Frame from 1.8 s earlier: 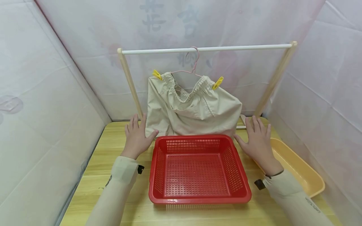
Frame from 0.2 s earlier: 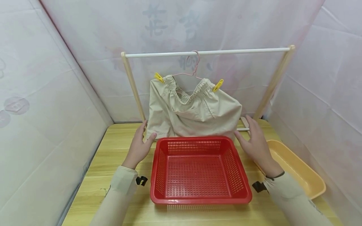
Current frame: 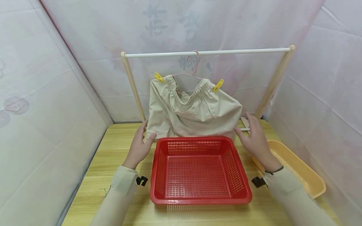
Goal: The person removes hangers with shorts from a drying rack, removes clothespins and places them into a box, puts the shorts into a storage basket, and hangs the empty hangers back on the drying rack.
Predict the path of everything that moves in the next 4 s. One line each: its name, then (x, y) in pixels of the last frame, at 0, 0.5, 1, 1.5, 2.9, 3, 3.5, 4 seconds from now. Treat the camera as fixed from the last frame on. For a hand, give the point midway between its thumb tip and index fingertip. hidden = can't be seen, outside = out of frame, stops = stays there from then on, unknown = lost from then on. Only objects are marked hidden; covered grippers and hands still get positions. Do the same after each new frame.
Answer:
right hand: (246, 118) (243, 105) (237, 98) (232, 96) stops

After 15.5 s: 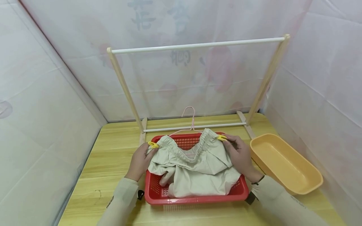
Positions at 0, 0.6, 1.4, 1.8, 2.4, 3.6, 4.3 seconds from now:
yellow clothespin: (222, 138) (225, 136) (253, 128) (265, 130) (281, 136) (271, 155) (270, 155)
right hand: (230, 140) (236, 138) (263, 129) (275, 129) (286, 136) (276, 154) (275, 153)

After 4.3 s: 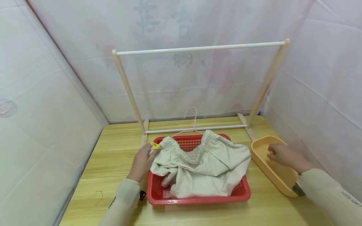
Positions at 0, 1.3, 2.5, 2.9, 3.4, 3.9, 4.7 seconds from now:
right hand: (276, 155) (273, 141) (234, 144) stops

